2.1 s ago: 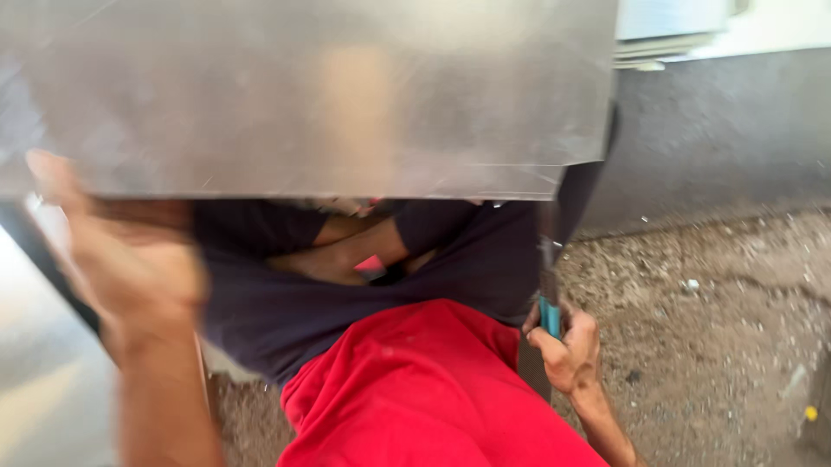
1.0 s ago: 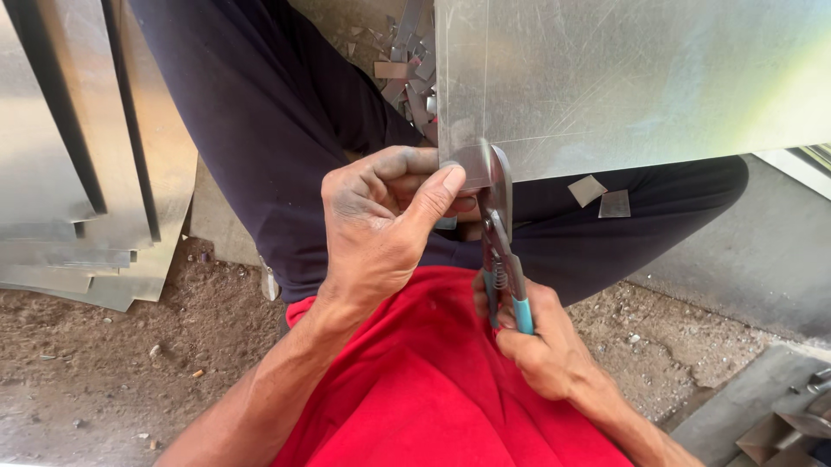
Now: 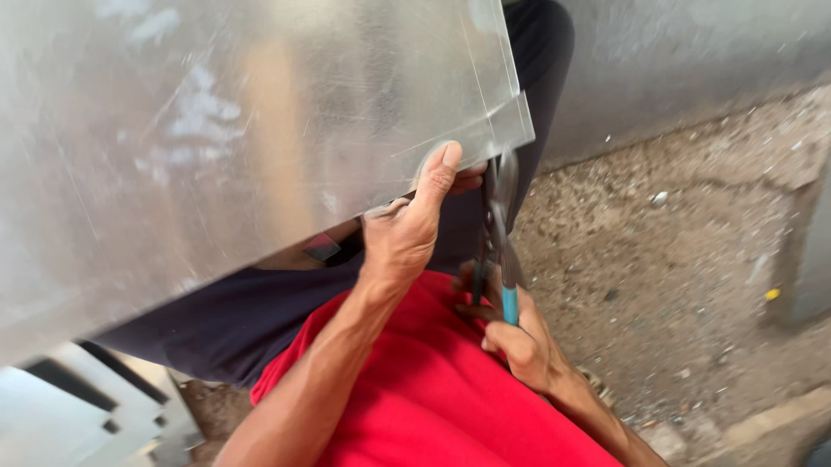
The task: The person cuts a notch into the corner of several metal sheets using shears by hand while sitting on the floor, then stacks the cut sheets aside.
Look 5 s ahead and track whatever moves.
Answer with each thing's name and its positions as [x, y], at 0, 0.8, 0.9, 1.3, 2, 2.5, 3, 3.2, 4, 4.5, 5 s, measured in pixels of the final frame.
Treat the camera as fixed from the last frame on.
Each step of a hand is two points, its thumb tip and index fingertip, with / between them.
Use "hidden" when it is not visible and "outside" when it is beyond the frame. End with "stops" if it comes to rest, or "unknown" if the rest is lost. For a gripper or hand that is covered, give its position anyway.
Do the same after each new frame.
teal-handled metal shears: [499, 240] [544, 196] [529, 186] [450, 229] [292, 320] [238, 311] [287, 297] [410, 268] [508, 168] [525, 172] [416, 278]
metal sheet: [234, 136] [238, 95] [188, 94] [107, 112] [323, 62] [272, 100] [341, 76] [318, 83] [290, 87] [233, 82] [49, 88]
left hand: [449, 159]/[457, 147] [441, 153]/[440, 146] [411, 136]/[423, 146] [282, 194]/[272, 178] [200, 254]/[213, 238] [224, 266]/[230, 247] [160, 146]/[209, 192] [256, 156]/[301, 177] [477, 125]/[478, 111] [436, 128]/[446, 123] [436, 167]/[413, 140]
right hand: [493, 328]/[466, 271] [565, 257]/[563, 242] [567, 253]/[567, 248] [493, 275]/[490, 260] [430, 364]/[389, 317] [415, 359]/[383, 315] [435, 325]/[424, 313] [501, 317]/[467, 283] [489, 283]/[471, 217] [556, 236]/[558, 222] [486, 244]/[497, 216]

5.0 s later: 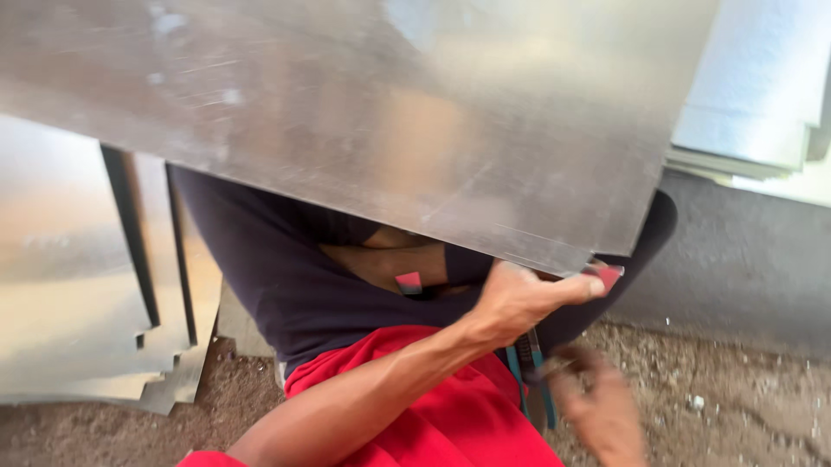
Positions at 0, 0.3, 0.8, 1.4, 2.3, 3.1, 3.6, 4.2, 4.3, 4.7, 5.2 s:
teal-handled metal shears: [530, 363] [530, 363] hidden hidden hidden hidden hidden hidden hidden hidden [519, 320]
metal sheet: [390, 104] [467, 95] [237, 146] [15, 205] outside outside hidden hidden hidden hidden hidden
metal sheet: hidden hidden outside outside outside outside outside outside outside outside [26, 256]
left hand: [595, 282]/[577, 255] [420, 201]/[411, 234] [230, 335]/[238, 319] [51, 310]/[53, 307] outside outside outside [212, 279]/[189, 268] [183, 274]/[180, 275] [114, 281]/[95, 270] [156, 180]/[128, 155]
right hand: [556, 364]/[571, 348] [682, 236]/[662, 218] [354, 282]/[364, 274] [180, 246]/[171, 234] [201, 221]/[211, 206] outside [135, 245]/[148, 245] [403, 251]/[403, 240] [432, 261]/[431, 251] [453, 285]/[457, 270] [504, 347]/[542, 318]

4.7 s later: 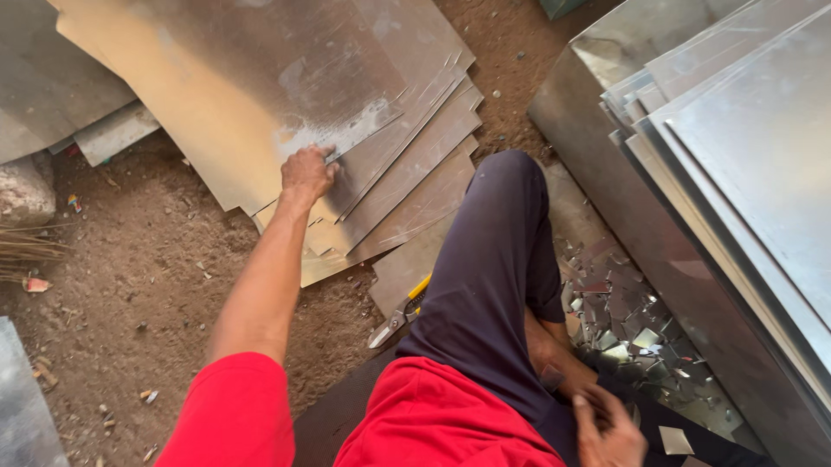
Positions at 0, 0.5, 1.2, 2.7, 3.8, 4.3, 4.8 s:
metal sheet: [247, 71] [398, 147] stops
metal sheet: [766, 149] [766, 149] [766, 149] [766, 149] [766, 149] outside outside
left hand: [339, 165]/[333, 146] [502, 154]/[503, 124] [648, 231]/[637, 237] [685, 421]/[680, 413] [695, 450]/outside [690, 233]/[681, 250] [692, 349]/[692, 344]
right hand: [582, 400]/[590, 389] outside outside outside outside outside outside

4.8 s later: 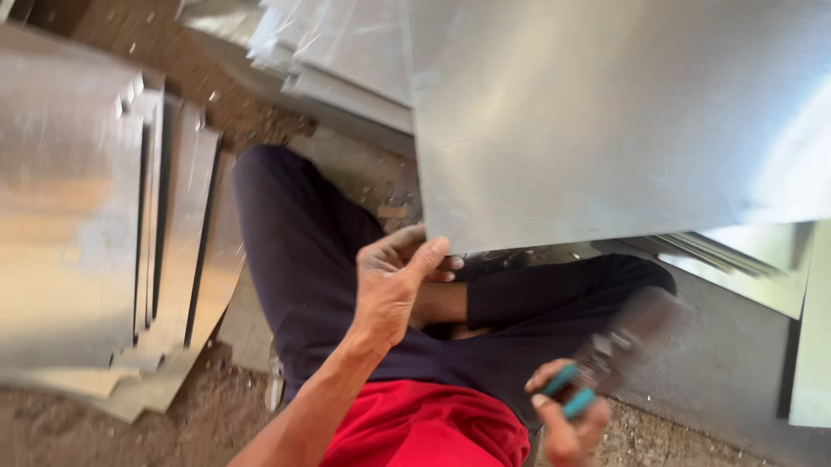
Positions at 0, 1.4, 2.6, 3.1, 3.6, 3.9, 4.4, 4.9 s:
teal-handled metal shears: [600, 361] [510, 322] [586, 319] [589, 331] [562, 338] [521, 319] [513, 283] [515, 293]
metal sheet: [617, 117] [563, 142] [530, 145] [511, 131] [470, 112] [624, 156] [599, 162] [605, 173]
left hand: [441, 236]/[449, 227] [462, 244]/[468, 237] [600, 263]/[602, 258] [601, 239]/[599, 242] [308, 118]/[328, 111] [464, 210]/[470, 208] [481, 223]/[490, 219] [497, 146]/[480, 184]
right hand: [539, 396]/[543, 373] [523, 393]/[511, 376] [552, 377]/[548, 326] [592, 390]/[597, 384] [539, 386]/[535, 380] [512, 393]/[494, 363] [514, 369]/[491, 325] [516, 363]/[514, 361]

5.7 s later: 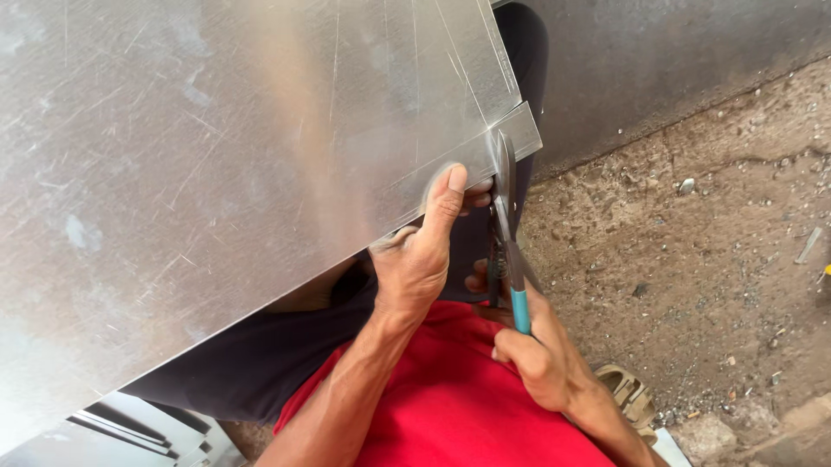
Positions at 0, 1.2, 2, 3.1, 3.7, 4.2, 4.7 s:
teal-handled metal shears: [504, 233] [474, 238] [263, 353] [446, 277] [439, 234] [472, 218] [455, 247]
metal sheet: [234, 156] [86, 207] [99, 224] [152, 197] [191, 196] [150, 208] [148, 197]
left hand: [457, 180]/[460, 164] outside [127, 374]/[138, 351] [275, 240]/[316, 260] [374, 189]/[385, 170] [340, 175]/[355, 149] outside
right hand: [502, 336]/[477, 278] [501, 307]/[498, 298] [359, 428]/[321, 369] [473, 365]/[447, 319] [442, 329]/[421, 270] [510, 262]/[511, 259] [477, 311]/[474, 302]

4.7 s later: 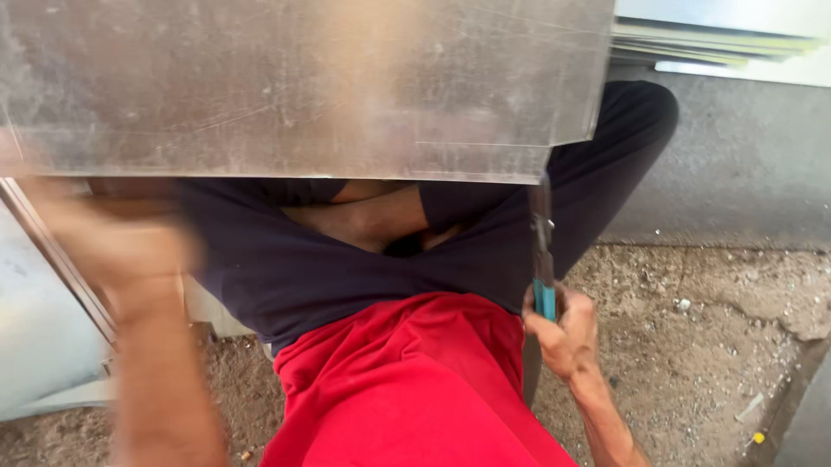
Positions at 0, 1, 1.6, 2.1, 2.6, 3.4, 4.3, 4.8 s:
teal-handled metal shears: [543, 246] [442, 230] [551, 276] [568, 246] [563, 268] [477, 262] stops
metal sheet: [305, 84] [510, 60] [427, 77] [390, 71] [389, 43] [360, 10] [656, 294] [669, 277]
left hand: [26, 174]/[89, 129] [344, 184]/[356, 180] [484, 154]/[490, 164] [583, 175]/[578, 160] [570, 183]/[564, 174] [82, 83]/[152, 60] [635, 298]/[619, 293] [590, 82]/[622, 79]
right hand: [530, 314]/[527, 307] [455, 315]/[449, 306] [533, 345]/[510, 302] [547, 322]/[537, 266] [572, 320]/[577, 306] [568, 186]/[555, 183] [580, 437]/[578, 437] [555, 304]/[571, 283]

